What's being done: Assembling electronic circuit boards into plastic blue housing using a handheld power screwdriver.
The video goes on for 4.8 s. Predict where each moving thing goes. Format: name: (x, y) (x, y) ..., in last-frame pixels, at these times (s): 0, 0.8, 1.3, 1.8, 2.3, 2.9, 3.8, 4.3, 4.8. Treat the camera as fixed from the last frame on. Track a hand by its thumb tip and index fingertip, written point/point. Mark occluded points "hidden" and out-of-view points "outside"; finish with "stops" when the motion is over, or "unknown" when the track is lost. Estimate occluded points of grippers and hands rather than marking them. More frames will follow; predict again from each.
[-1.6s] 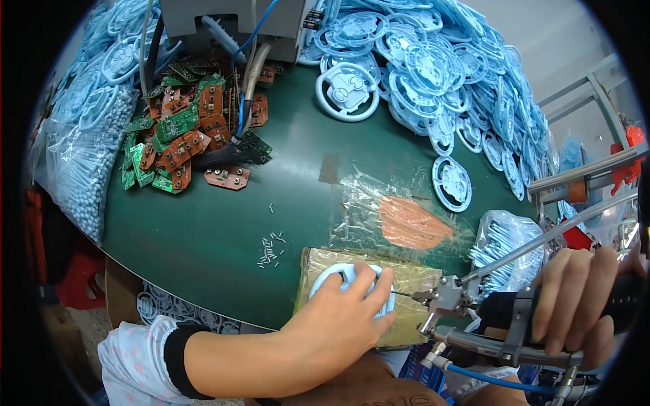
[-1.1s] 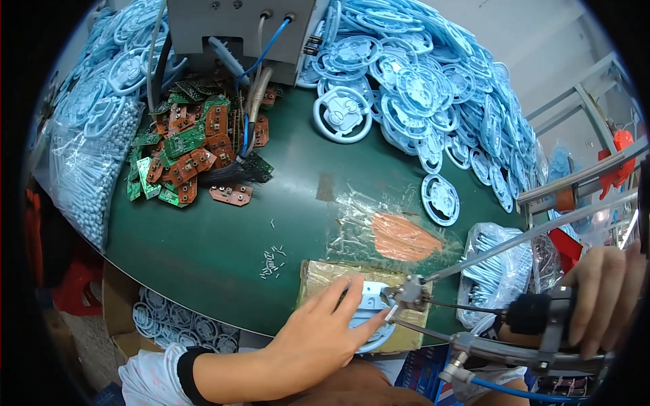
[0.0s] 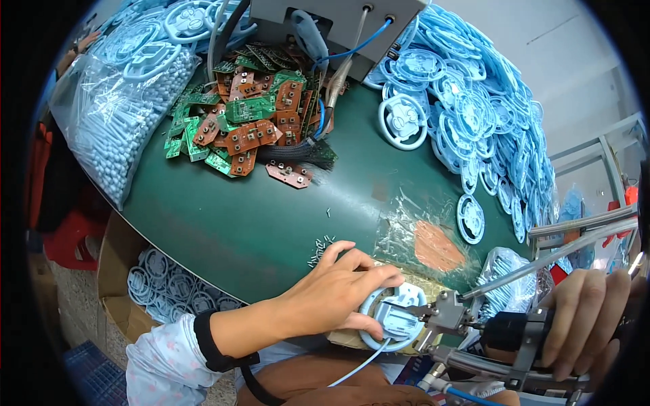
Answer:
black power screwdriver: (513, 333) (558, 312) (552, 290) (585, 162) stops
blue wheel housing half: (489, 178) (489, 178) (489, 178) (489, 178) (503, 208) (420, 326) stops
brown circuit board: hidden hidden (275, 136) (228, 157) (358, 321) (369, 325) (387, 345) (389, 345) (407, 323)
left hand: (379, 338)/(400, 275) (360, 371)/(359, 346) (261, 185)/(252, 157) (217, 166)/(218, 149) (338, 330)/(362, 318) (360, 328)/(377, 320) (372, 349)/(394, 340) (372, 350)/(396, 342) (394, 333)/(412, 323)

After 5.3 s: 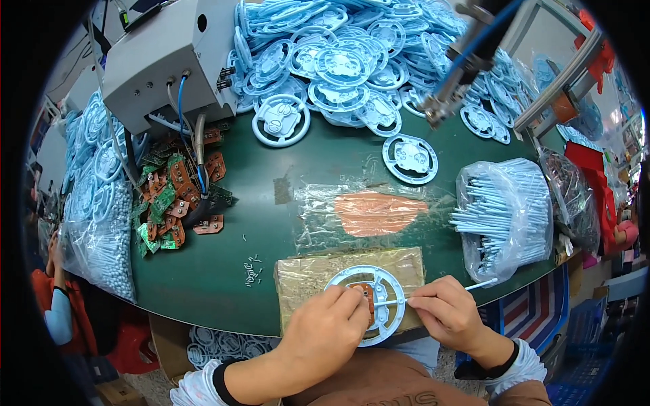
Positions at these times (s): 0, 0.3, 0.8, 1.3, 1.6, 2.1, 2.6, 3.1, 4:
black power screwdriver: (477, 43) (477, 43) (477, 43) (477, 43) (477, 43) (477, 43) (551, 96) (493, 312) hidden
left hand: (353, 321)/(364, 302) (369, 330)/(369, 306) (367, 331)/(367, 304) (367, 332)/(368, 306) (368, 333)/(379, 297) (363, 332)/(389, 307) (368, 329)/(381, 302) (375, 331)/(386, 310) (366, 358)/(357, 319)

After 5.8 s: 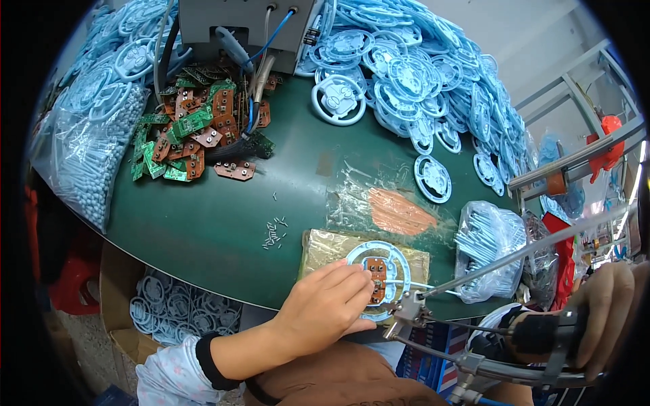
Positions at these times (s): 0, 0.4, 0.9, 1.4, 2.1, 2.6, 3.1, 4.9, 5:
black power screwdriver: hidden (495, 318) (566, 266) (585, 158) (585, 158) (585, 158) (585, 158) (585, 158) (575, 130)
blue wheel housing half: (376, 280) (379, 278) (354, 251) (354, 251) (352, 256) (383, 299) (357, 318) (376, 281) (374, 280)
brown circuit board: (374, 280) (378, 278) (354, 250) (354, 250) hidden hidden hidden hidden hidden
thin blue plastic rod: (425, 287) (424, 285) (412, 267) (412, 267) hidden hidden (430, 288) (347, 362) (331, 362)
blue wheel cover with face: (338, 99) (338, 99) (338, 99) (366, 124) (370, 258) (393, 299) (356, 312) (373, 282) (371, 282)
left hand: (367, 325)/(370, 286) (373, 325)/(373, 285) (372, 214)/(361, 180) (354, 121)/(346, 116) (331, 243)/(330, 235) (362, 305)/(374, 287) (342, 323)/(327, 303) (363, 324)/(383, 257) (349, 316)/(381, 253)

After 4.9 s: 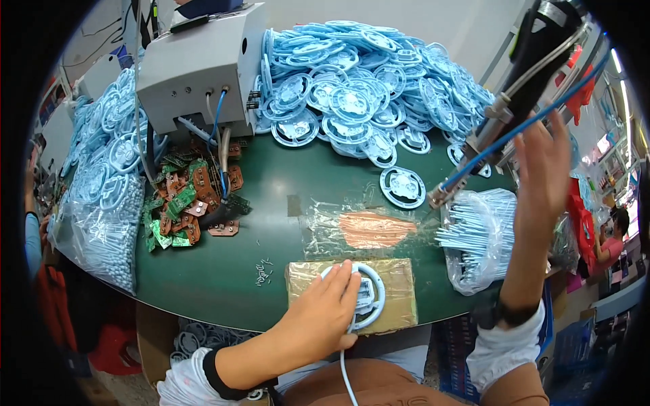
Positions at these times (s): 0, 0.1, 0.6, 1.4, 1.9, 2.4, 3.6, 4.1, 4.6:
black power screwdriver: (518, 91) (500, 86) (455, 303) (460, 346) (375, 337) (456, 329) (450, 318) (353, 326) (420, 337)
thin blue plastic rod: (344, 370) (331, 373) (329, 373) hidden hidden (324, 382) (254, 317) (249, 327) hidden
blue wheel cover with face: (352, 297) (351, 297) (341, 296) (339, 298) (342, 295) (330, 298) (339, 298) stops
left hand: (357, 336)/(357, 274) (344, 331)/(357, 271) (347, 331)/(359, 273) (348, 332)/(360, 273) (351, 330)/(363, 269) (355, 337)/(358, 301) (340, 326)/(363, 268) (347, 324)/(364, 268) (353, 324)/(366, 269)
right hand: (539, 142)/(544, 116) (519, 95)/(503, 67) (543, 305)/(535, 287) (569, 366)/(610, 317) (437, 359)/(507, 235) unknown

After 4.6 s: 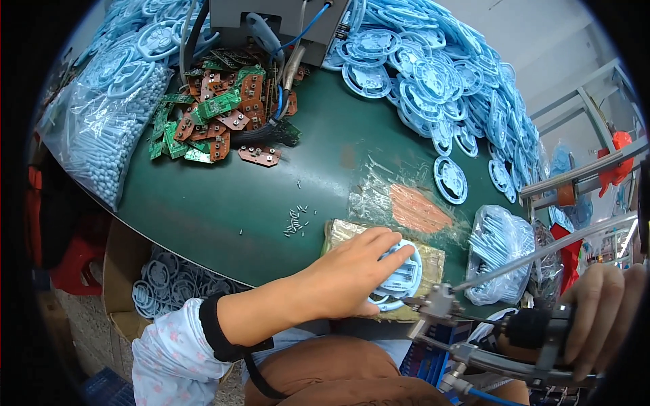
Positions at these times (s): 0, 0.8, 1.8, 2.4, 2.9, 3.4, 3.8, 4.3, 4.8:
black power screwdriver: (538, 330) hidden (569, 225) (470, 158) (462, 205) (375, 183) (577, 267) (592, 169) (535, 101)
blue wheel housing half: (389, 274) (371, 280) (374, 285) (376, 283) (378, 282) (375, 282) (384, 283) hidden hidden
thin blue plastic rod: hidden hidden hidden (334, 329) (356, 337) (354, 336) hidden hidden hidden
blue wheel cover with face: (389, 276) (371, 282) (374, 287) (376, 285) (378, 284) (375, 285) (384, 284) hidden hidden
left hand: (375, 304)/(412, 250) (354, 312)/(409, 278) (354, 321)/(396, 275) (368, 317)/(377, 254) (361, 307)/(368, 233) (363, 307)/(371, 240) (341, 337)/(344, 318) (209, 124)/(216, 100) (163, 132)/(172, 118)

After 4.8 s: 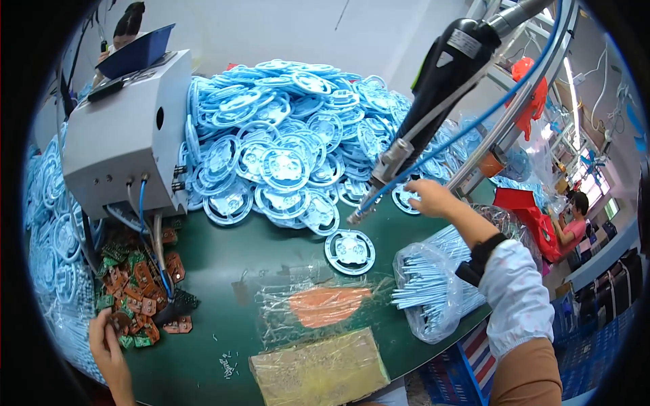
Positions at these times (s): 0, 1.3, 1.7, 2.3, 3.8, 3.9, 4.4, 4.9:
brown circuit board: (120, 322) (294, 388) (281, 394) (331, 398) (324, 396) (327, 390) stops
blue wheel housing half: (354, 191) (356, 375) (343, 380) (343, 380) (330, 389) stops
thin blue plastic rod: hidden hidden hidden (415, 309) (386, 364) (386, 364) (387, 366) (382, 369)
left hand: (110, 330)/(108, 317) (295, 393)/(295, 386) (277, 401)/(278, 393) (330, 402)/(332, 395) (326, 402)/(326, 393) (328, 398)/(327, 388) (336, 403)/(333, 390) outside/(347, 385)
right hand: (407, 200)/(403, 190) (365, 347)/(353, 345) (408, 298)/(411, 291) (417, 303)/(421, 300) (371, 376)/(368, 373) (371, 377)/(368, 373) (371, 378)/(368, 374) (486, 199)/(475, 159)

